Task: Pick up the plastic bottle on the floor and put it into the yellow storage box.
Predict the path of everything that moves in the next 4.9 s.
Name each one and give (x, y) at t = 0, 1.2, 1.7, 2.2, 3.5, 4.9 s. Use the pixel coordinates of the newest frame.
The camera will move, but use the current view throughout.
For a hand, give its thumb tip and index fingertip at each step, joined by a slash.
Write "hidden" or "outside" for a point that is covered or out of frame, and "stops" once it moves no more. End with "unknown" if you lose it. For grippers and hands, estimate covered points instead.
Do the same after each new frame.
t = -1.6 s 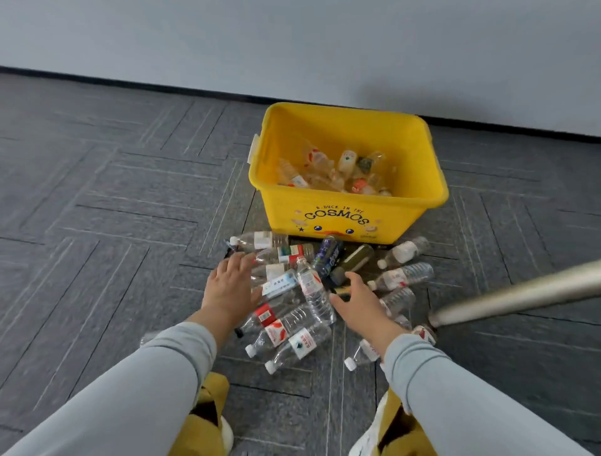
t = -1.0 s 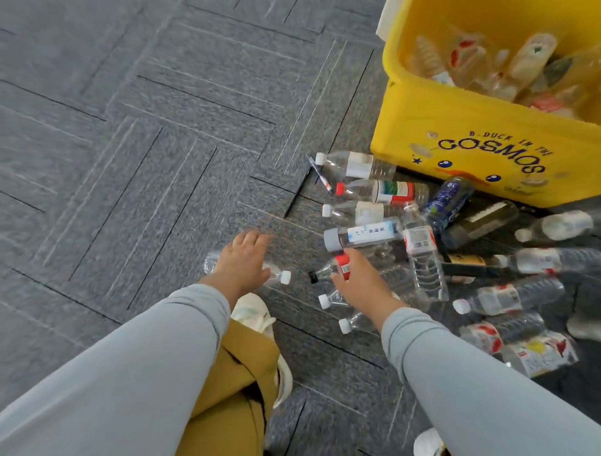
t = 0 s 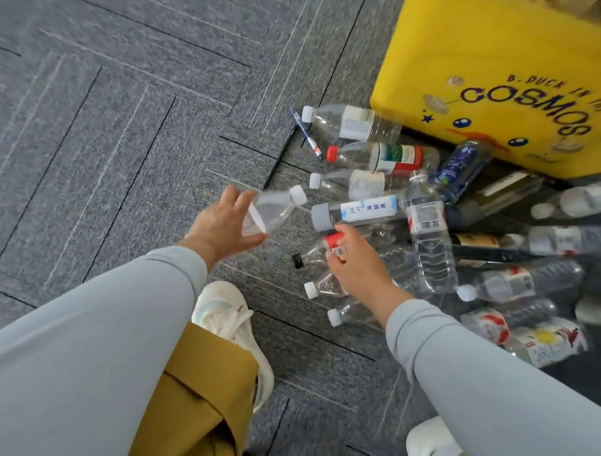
small clear bottle with white cap and white label: (263, 214) (506, 89) hidden hidden hidden hidden
ribbed clear bottle with barcode label: (429, 232) (526, 191) hidden hidden hidden hidden
clear bottle with white label and green logo: (376, 303) (376, 303) (376, 303) (376, 303) (376, 303) (478, 249)
left hand: (267, 234)/(256, 188) (489, 145)/(455, 62) unknown
right hand: (327, 249)/(332, 223) (545, 258)/(577, 215) unknown

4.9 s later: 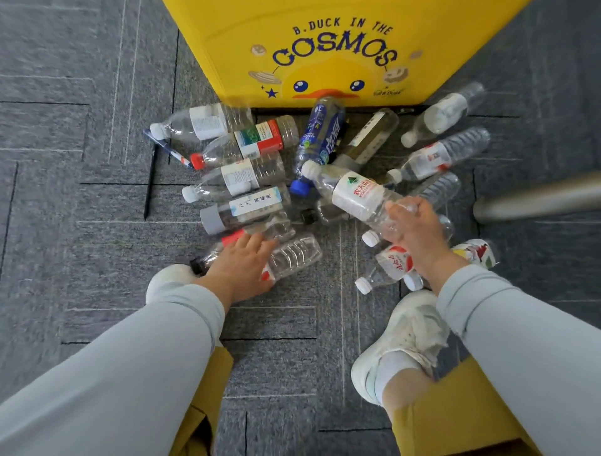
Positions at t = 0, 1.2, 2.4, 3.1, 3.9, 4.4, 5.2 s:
clear bottle with white label and green logo: (357, 196) outside outside stops
ribbed water bottle with red and white label: (277, 262) outside hidden hidden hidden hidden hidden
clear bottle with red label and black cap: (242, 242) (242, 242) (242, 242) (245, 240) (260, 181) (254, 167) outside
dark bottle with black and gold label: (333, 211) (333, 211) (333, 211) (333, 211) (354, 203) (352, 201) outside
left hand: (276, 275)/(278, 232) outside (221, 193)/(217, 144) (256, 254)/(258, 204) (269, 186)/(246, 146) (261, 170)/(229, 138) unknown
right hand: (385, 204)/(395, 201) outside (354, 172)/(372, 136) (305, 199)/(313, 173) (330, 215)/(327, 178) (328, 219)/(325, 177) unknown

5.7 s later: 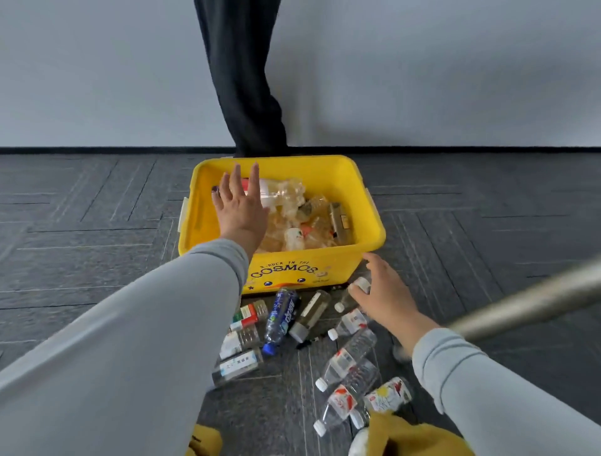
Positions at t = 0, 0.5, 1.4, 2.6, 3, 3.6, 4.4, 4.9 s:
clear bottle with red label and black cap: (260, 193) (238, 195) stops
ribbed water bottle with red and white label: (346, 398) (346, 398) (349, 392) (324, 313) (281, 234) (273, 195) (271, 202) (271, 202)
bottle with white and yellow fruit label: (384, 400) (384, 400) (383, 405) (372, 355) (357, 224) (310, 209) stops
left hand: (268, 203)/(251, 161) (322, 320)/(311, 297) (351, 424)/(354, 384) (334, 344)/(320, 309) (300, 275)/(274, 240) (286, 236)/(259, 209) (332, 290)/(316, 268) (346, 341)/(335, 314)
right hand: (352, 281)/(364, 250) (378, 345)/(386, 319) (382, 397)/(391, 384) (361, 365)/(378, 333) (349, 254)/(364, 230) (352, 258)/(357, 235) (373, 300)/(378, 281) (371, 321)/(377, 310)

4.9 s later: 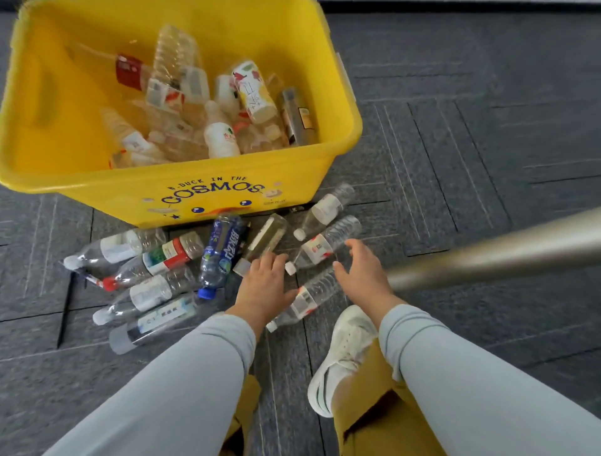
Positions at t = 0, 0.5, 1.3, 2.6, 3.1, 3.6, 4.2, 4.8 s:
ribbed water bottle with red and white label: (306, 300) (310, 296) (271, 234) (236, 176) (174, 96) (183, 125) stops
ribbed water bottle with red and white label: (322, 245) (322, 245) (324, 244) (328, 185) (242, 92) (281, 94) stops
blue-label bottle with blue cap: (220, 254) (220, 254) (220, 254) (220, 254) (220, 254) (220, 254) (220, 246) (208, 237)
left hand: (298, 288)/(285, 250) (305, 319)/(296, 277) (273, 256)/(250, 230) (216, 217)/(169, 181) (143, 87)/(71, 26) (221, 250)/(207, 226) (232, 273)/(217, 239) (222, 267)/(204, 240)
right hand: (334, 260)/(344, 242) (342, 274)/(352, 258) (304, 251)/(323, 231) (285, 207)/(313, 153) (271, 122)/(301, 75) (278, 231)/(291, 205) (271, 268)/(278, 248) (258, 263)/(260, 241)

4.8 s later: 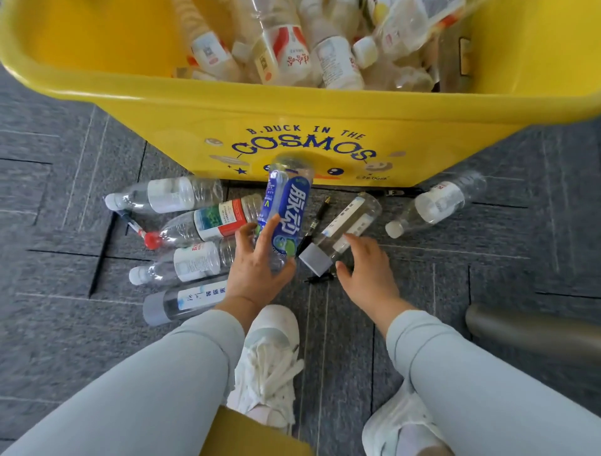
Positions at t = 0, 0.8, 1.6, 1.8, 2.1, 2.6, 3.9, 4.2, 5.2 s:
blue-label bottle with blue cap: (284, 212) (285, 212) (302, 204) (275, 173) outside outside (350, 71) stops
clear bottle with wide grey cap: (341, 233) (351, 238) (402, 199) (432, 106) (380, 33) outside stops
left hand: (295, 257)/(278, 215) (293, 255)/(274, 214) (279, 265)/(266, 192) (215, 273)/(184, 160) unknown
right hand: (337, 258)/(344, 229) (314, 273)/(328, 240) (409, 285)/(445, 201) (462, 223)/(552, 65) unknown

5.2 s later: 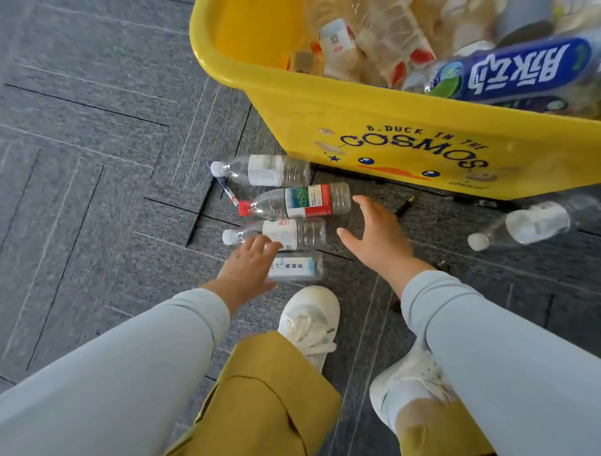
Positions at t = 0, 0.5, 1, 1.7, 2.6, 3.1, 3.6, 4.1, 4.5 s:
clear bottle with wide grey cap and pale blue label: (282, 267) (282, 277) (268, 229) (247, 191) outside outside outside outside hidden
red-capped bottle with red and green label: (299, 201) (299, 201) (292, 201) (348, 200) outside outside outside hidden hidden
left hand: (279, 279)/(279, 237) (263, 305)/(266, 264) (268, 252)/(243, 227) (246, 232)/(210, 194) unknown
right hand: (337, 226)/(353, 194) (333, 232)/(343, 203) (312, 228)/(319, 187) (368, 243)/(382, 188) unknown

